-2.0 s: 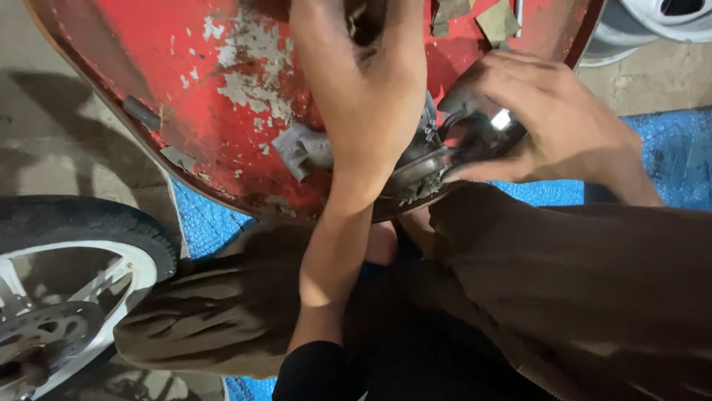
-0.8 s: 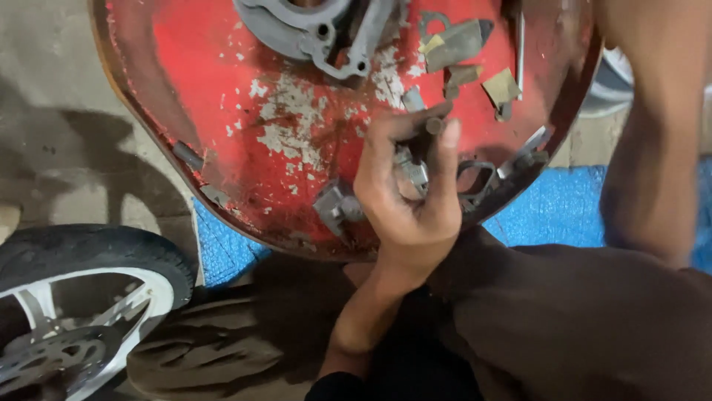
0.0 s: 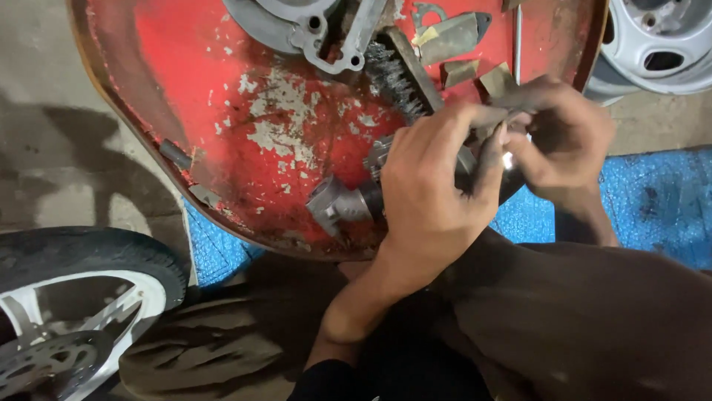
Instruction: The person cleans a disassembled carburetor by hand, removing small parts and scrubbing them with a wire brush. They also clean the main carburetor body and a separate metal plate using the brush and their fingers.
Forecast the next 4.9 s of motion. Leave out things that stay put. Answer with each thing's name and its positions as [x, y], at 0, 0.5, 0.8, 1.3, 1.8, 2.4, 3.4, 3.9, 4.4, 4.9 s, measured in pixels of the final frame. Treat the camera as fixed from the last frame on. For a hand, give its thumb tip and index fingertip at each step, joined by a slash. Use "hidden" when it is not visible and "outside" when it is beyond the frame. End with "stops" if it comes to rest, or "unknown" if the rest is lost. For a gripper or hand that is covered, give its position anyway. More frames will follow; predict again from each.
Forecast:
wire brush: [414, 80] [410, 84] [405, 91] [443, 76] [424, 77] [419, 77] [417, 59] [417, 58] [418, 59] [419, 66]
long metal bolt: [497, 125] [454, 134] [467, 122] [488, 104] [505, 88] [461, 37] [477, 13] [485, 1] [472, 12] [459, 23]
left hand: [499, 147]/[495, 118] [470, 147]/[448, 117] [467, 136]/[402, 77] [472, 134]/[416, 98] [472, 135]/[431, 107] [471, 150]/[447, 133] [480, 139]/[442, 139] [482, 135]/[438, 148] [480, 136]/[435, 153] [476, 148]/[438, 155]
right hand: [495, 136]/[515, 105] [468, 112]/[452, 110] [436, 149]/[448, 116] [462, 112]/[457, 103] [497, 89]/[498, 69] [452, 33]/[453, 21] [470, 53]/[475, 63] [467, 23]/[478, 28] outside [450, 7]/[454, 15]

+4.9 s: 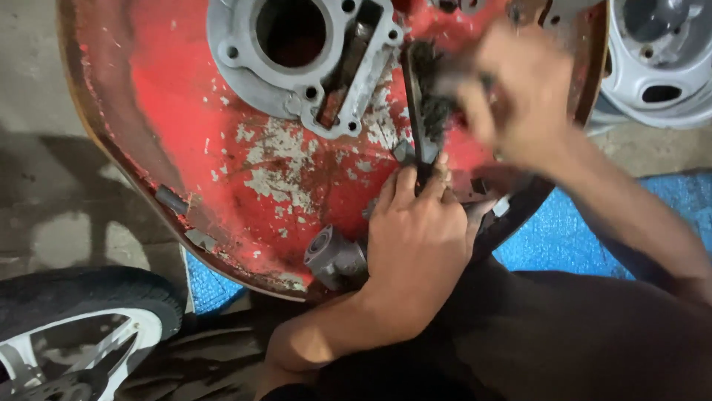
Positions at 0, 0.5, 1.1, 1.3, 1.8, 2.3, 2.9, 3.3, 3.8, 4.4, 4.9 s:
wire brush: [427, 120] [426, 119] [423, 118] [427, 113] [443, 120] [435, 119] stops
long metal bolt: [467, 80] [471, 87] [476, 96] [477, 99] [495, 130] [503, 99] [499, 80] [502, 89] [507, 101] [512, 115] [498, 119]
left hand: [483, 204]/[445, 206] [488, 204]/[449, 209] [490, 205]/[449, 210] [489, 208]/[451, 212] [490, 215]/[458, 219] [490, 210]/[456, 210] [487, 207]/[450, 205] [483, 211]/[448, 202] [486, 207]/[444, 211] [491, 208]/[450, 199] [492, 208]/[446, 211]
right hand: [458, 64]/[462, 73] [454, 57]/[460, 66] [472, 95]/[468, 104] [460, 103]/[458, 101] [475, 122]/[477, 126] [491, 93]/[502, 100] [491, 88]/[498, 89] [491, 112]/[501, 108] unknown

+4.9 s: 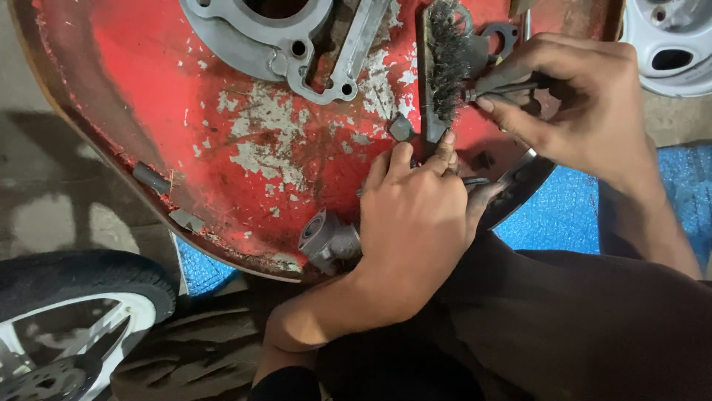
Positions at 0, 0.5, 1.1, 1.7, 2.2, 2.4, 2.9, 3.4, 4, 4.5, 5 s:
long metal bolt: [503, 89] [503, 87] [514, 85] [507, 78] [479, 109] [482, 105] [488, 95] [503, 74] [473, 78] [494, 83] [536, 14]
right hand: [484, 105]/[494, 85] [488, 95]/[500, 84] [493, 96]/[510, 82] [492, 78]/[502, 75] [480, 103]/[510, 114] [495, 69]/[498, 72] [478, 77]/[476, 80] [482, 73]/[504, 66] [477, 58]/[501, 47] [490, 95]/[516, 75] [535, 32]/outside

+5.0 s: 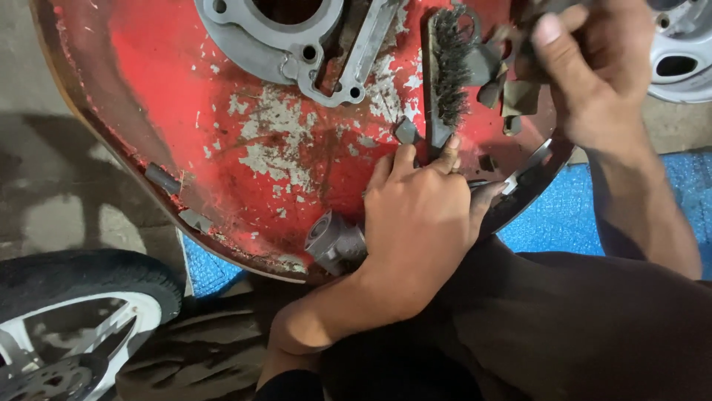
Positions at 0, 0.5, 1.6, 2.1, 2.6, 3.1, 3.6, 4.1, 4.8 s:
wire brush: [445, 94] [445, 91] [447, 91] [446, 98] [453, 109] [448, 109] [452, 108] [457, 102] [453, 97]
long metal bolt: [540, 20] hidden hidden [519, 44] [511, 85] [503, 91] [496, 97] [489, 103] hidden
left hand: [496, 186]/[450, 190] [496, 185]/[447, 191] [495, 188]/[446, 191] [495, 190]/[445, 190] [497, 194]/[458, 175] [500, 193]/[453, 189] [502, 195]/[455, 178] [499, 195]/[459, 179] [497, 191]/[449, 170]
right hand: [539, 37]/outside [519, 39]/[534, 25] [526, 67]/[534, 53] [500, 76]/[531, 72] [507, 86]/[515, 92] [510, 63]/[518, 70] [496, 102]/[513, 104] [502, 90]/[513, 111] [548, 62]/[555, 67]

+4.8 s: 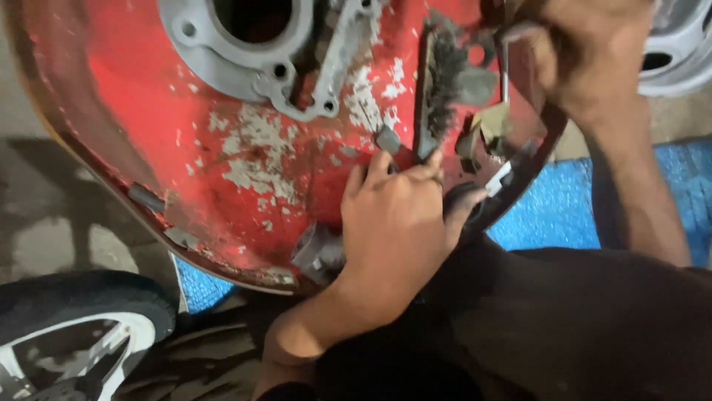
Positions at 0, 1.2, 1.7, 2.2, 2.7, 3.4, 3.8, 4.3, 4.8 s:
long metal bolt: hidden hidden [493, 150] [480, 189] [483, 206] [471, 192] [471, 196] [476, 196] [490, 218]
left hand: [482, 195]/[435, 176] [479, 194]/[433, 178] [478, 188]/[426, 146] [461, 210]/[440, 192] [469, 216]/[454, 199] [457, 209]/[443, 191] [454, 207]/[446, 190] [477, 220]/[461, 202] [497, 226]/[489, 216]
right hand: [529, 64]/[536, 69] [518, 52]/[519, 55] [488, 146]/[509, 135] [472, 186]/[491, 163] [486, 190]/[502, 195] [488, 184]/[518, 169] [494, 181]/[528, 185] [475, 179]/[474, 175] [469, 188]/[456, 174]

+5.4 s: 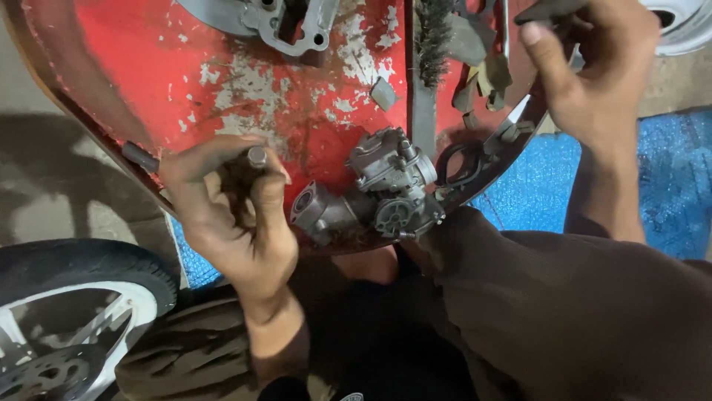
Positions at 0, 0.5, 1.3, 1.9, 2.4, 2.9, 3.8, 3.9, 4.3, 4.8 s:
long metal bolt: [256, 160] [303, 181] [358, 221] [404, 136] [405, 140] [410, 137] [406, 151] [412, 150] [372, 130] [378, 134]
small gray sandpaper piece: [383, 94] [383, 94] [408, 86] [406, 118] [407, 130] [411, 128] [414, 155] [412, 152] [405, 142] [414, 153]
left hand: [279, 168]/[242, 141] [309, 187]/[291, 181] [382, 214]/[352, 205] [406, 153]/[401, 128] [396, 165]/[400, 132] [393, 173]/[399, 133] [398, 172]/[400, 145] [398, 161]/[393, 143] [386, 139]/[359, 134] [390, 143]/[364, 142]
right hand: [526, 24]/[539, 17] [485, 72]/[500, 60] [436, 81]/[452, 68] [437, 140]/[434, 133] [433, 145]/[431, 142] [444, 136]/[437, 142] [440, 146]/[443, 165] [456, 92]/[461, 119] [433, 157]/[427, 147] [437, 187]/[432, 162]

